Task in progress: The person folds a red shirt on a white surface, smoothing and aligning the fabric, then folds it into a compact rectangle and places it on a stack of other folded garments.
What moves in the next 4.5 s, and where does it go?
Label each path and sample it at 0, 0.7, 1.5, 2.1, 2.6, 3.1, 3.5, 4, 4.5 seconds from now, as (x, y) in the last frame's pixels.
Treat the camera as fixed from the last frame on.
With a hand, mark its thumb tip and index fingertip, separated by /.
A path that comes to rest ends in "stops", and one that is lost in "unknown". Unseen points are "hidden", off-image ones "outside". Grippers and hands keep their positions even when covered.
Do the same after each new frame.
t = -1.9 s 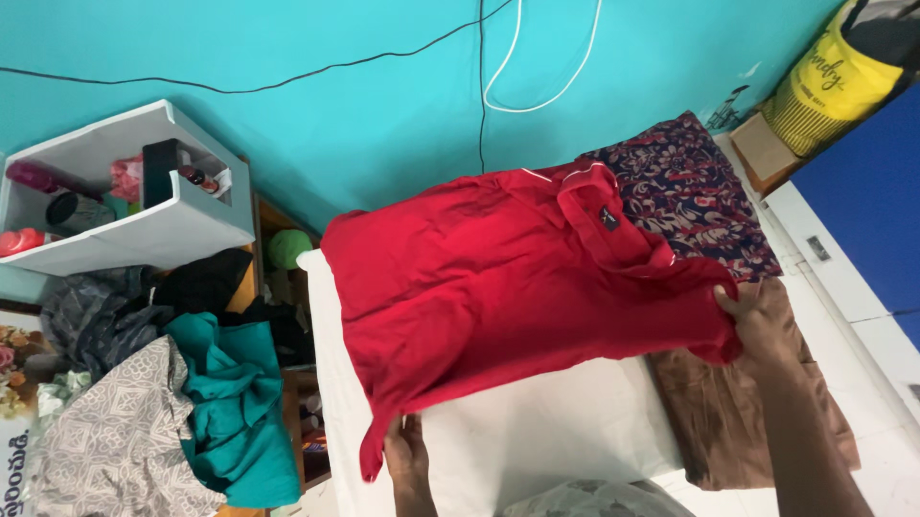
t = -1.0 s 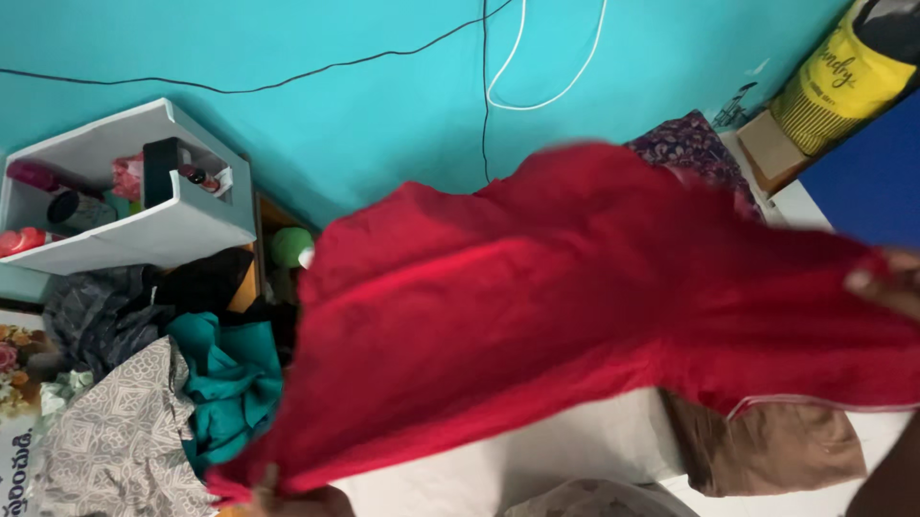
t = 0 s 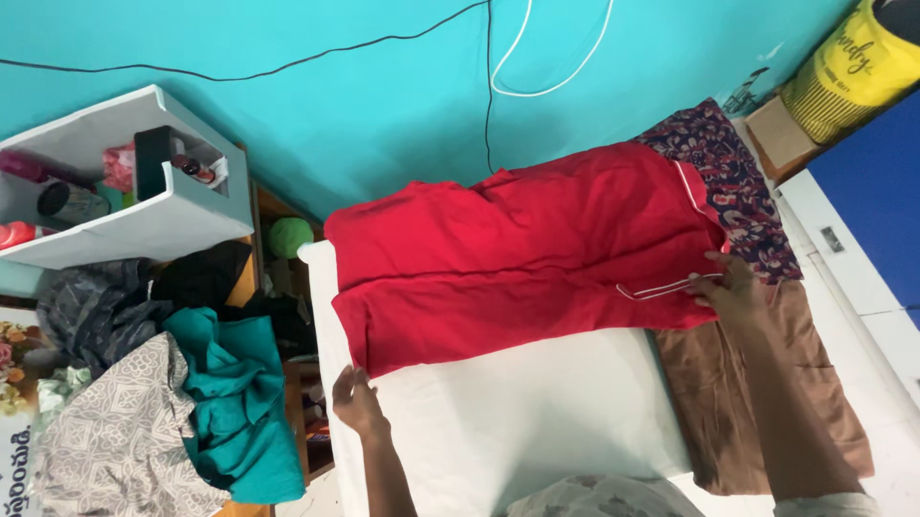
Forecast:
red polo shirt: (525, 261) (524, 262) (548, 259) (538, 277) stops
left hand: (361, 367)/(351, 365) (375, 376)/(358, 374) (289, 400)/(300, 394) (378, 395)/(375, 386) (484, 335)/(479, 312) (455, 333)/(451, 320) (403, 362)/(401, 345) (505, 351)/(504, 345) (605, 285)/(587, 282)
right hand: (697, 278)/(704, 255) (713, 301)/(735, 285) (827, 242)/(826, 234) (748, 302)/(765, 293) (697, 292)/(692, 271) (676, 227)/(681, 211) (692, 232)/(705, 203) (704, 248)/(708, 240) (642, 337)/(643, 329)

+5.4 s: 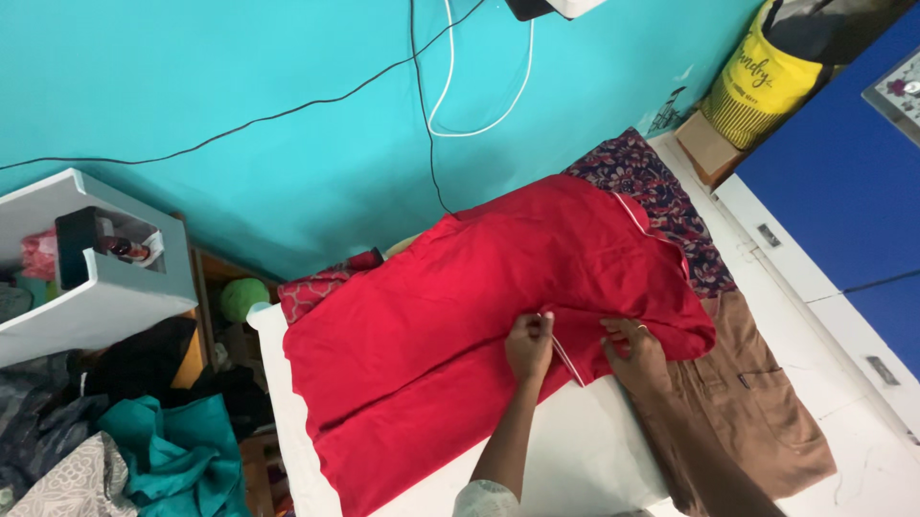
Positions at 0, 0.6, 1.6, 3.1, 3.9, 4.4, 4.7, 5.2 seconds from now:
red polo shirt: (492, 323) (487, 322) (497, 313) (501, 320) (512, 337) (500, 343) stops
left hand: (545, 316)/(542, 328) (548, 319)/(544, 330) (504, 333)/(486, 306) (507, 344)/(488, 313) (503, 343)/(487, 315) (418, 364)/(412, 342) (356, 360)/(348, 314) (341, 385)/(328, 374)
right hand: (604, 339)/(604, 320) (573, 318)/(574, 309) (540, 279)/(538, 265) (510, 191)/(522, 184) (598, 276)/(582, 266) (585, 255)/(600, 234) (577, 250)/(601, 232) (601, 240)/(619, 243)

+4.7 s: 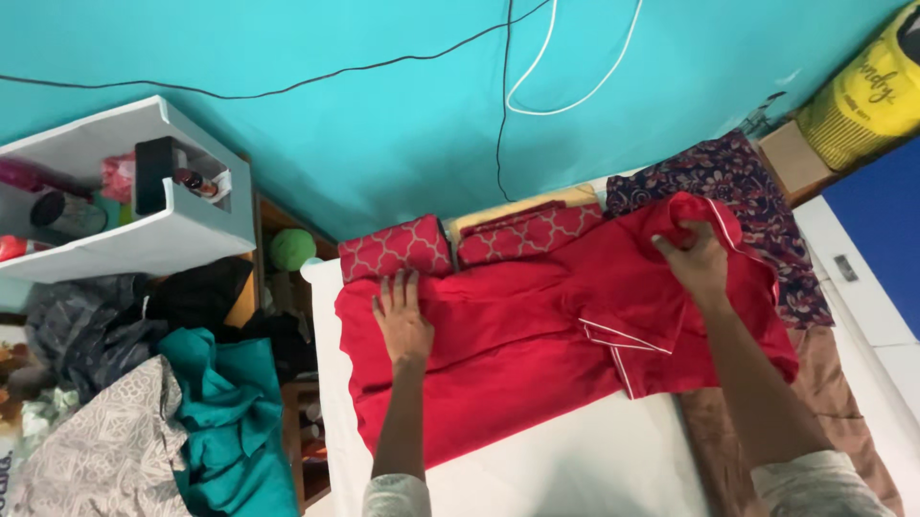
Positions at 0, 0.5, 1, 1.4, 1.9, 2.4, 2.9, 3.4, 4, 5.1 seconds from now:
left hand: (413, 320)/(413, 273) (395, 341)/(386, 328) (400, 393)/(396, 384) (508, 322)/(507, 302) (595, 310)/(587, 276) (609, 329)/(617, 286) (620, 299)/(624, 276) (617, 295)/(609, 286) (568, 297)/(562, 299) (634, 258)/(637, 260)
right hand: (657, 242)/(686, 228) (686, 235)/(704, 242) (684, 234)/(706, 231) (683, 211)/(708, 207) (696, 184)/(710, 194) (680, 276)/(717, 237) (709, 303)/(711, 279) (722, 369)/(721, 364) (717, 383)/(715, 374) (771, 300)/(762, 302)

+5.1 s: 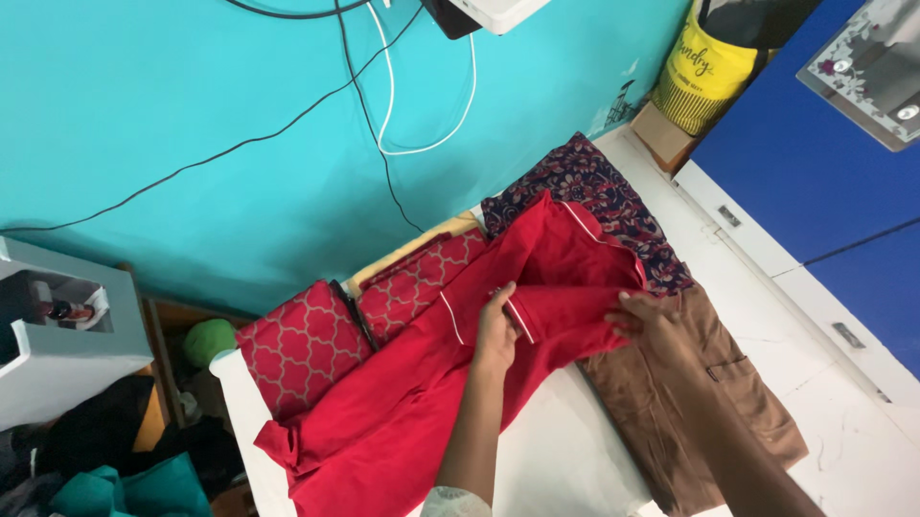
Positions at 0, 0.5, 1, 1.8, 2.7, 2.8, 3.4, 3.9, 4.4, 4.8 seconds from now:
red polo shirt: (460, 366) (458, 366) (460, 374) (461, 373) (464, 366) (465, 369) (452, 379) (447, 385) stops
left hand: (508, 286)/(515, 286) (496, 306)/(503, 304) (446, 407)/(442, 393) (373, 441)/(362, 436) (335, 501)/(311, 491) (331, 514)/(307, 503) outside outside (274, 510)/(276, 512) (277, 507)/(306, 505)
right hand: (624, 297)/(619, 300) (602, 293)/(600, 279) (631, 294)/(642, 284) (619, 304)/(622, 283) (472, 393)/(467, 386) (455, 398)/(449, 393) (312, 495)/(293, 492) (291, 489)/(283, 490) (272, 497)/(265, 497) outside

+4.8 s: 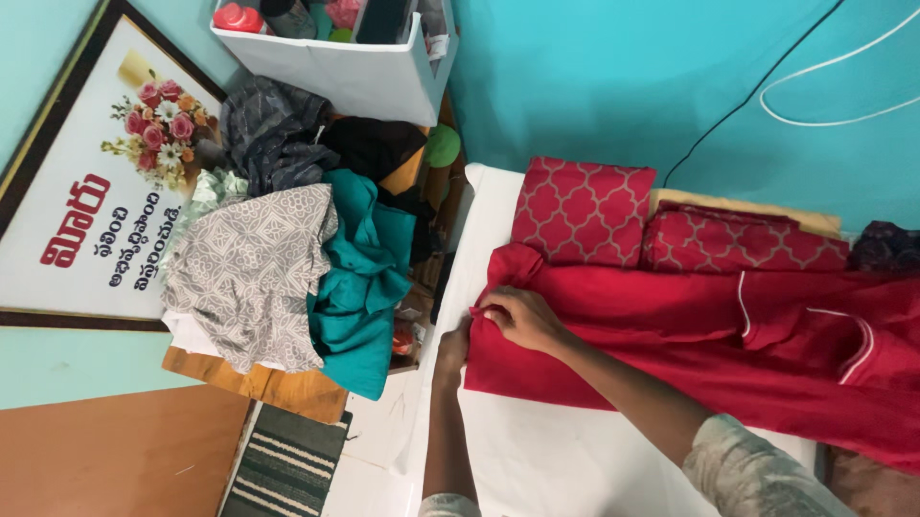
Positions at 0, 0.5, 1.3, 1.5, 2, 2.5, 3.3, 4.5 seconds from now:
red polo shirt: (722, 349) (714, 345) (710, 350) (709, 348) (701, 346) (693, 353) (695, 348) (710, 348)
left hand: (465, 316)/(478, 331) (483, 324)/(485, 310) (467, 362)/(472, 353) (468, 354)/(471, 343) (473, 348)/(472, 333) (471, 349)/(466, 331) (465, 353)/(457, 366) (444, 320)/(483, 312)
right hand: (487, 312)/(483, 306) (491, 323)/(484, 314) (482, 307)/(478, 300) (480, 316)/(473, 308) (442, 315)/(463, 320) (488, 313)/(485, 292) (474, 258)/(475, 235) (516, 344)/(494, 326)

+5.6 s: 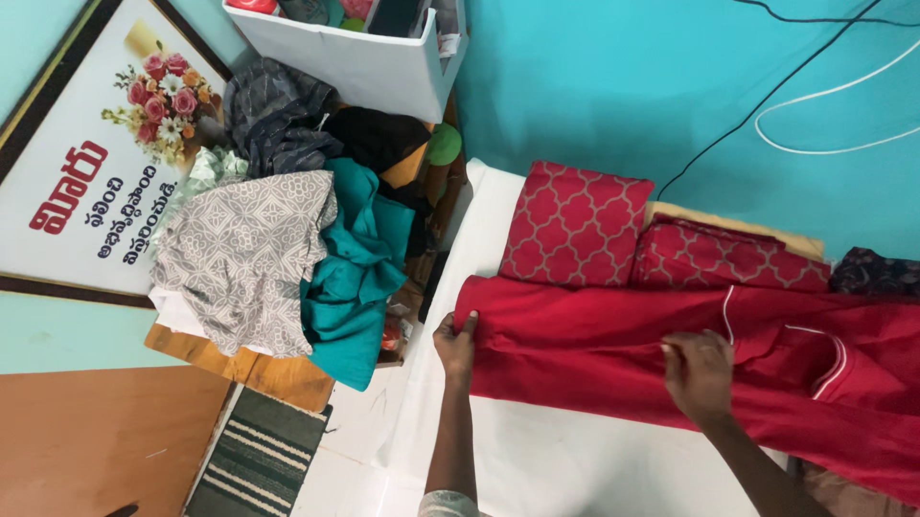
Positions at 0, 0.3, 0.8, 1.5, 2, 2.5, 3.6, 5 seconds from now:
red polo shirt: (712, 362) (717, 370) (716, 372) (727, 372) (726, 375) (735, 373) (732, 376) (727, 368)
left hand: (474, 311)/(472, 312) (470, 312)/(469, 312) (464, 312)/(459, 315) (474, 277)/(467, 282) (477, 287)/(466, 278) (480, 283)/(464, 270) (483, 337)/(472, 292) (483, 353)/(480, 340)
right hand: (665, 348)/(667, 344) (664, 383)/(664, 379) (656, 390)/(652, 381) (649, 390)/(648, 378) (642, 381)/(645, 364) (660, 369)/(662, 355) (588, 359)/(589, 349) (571, 375)/(582, 352)

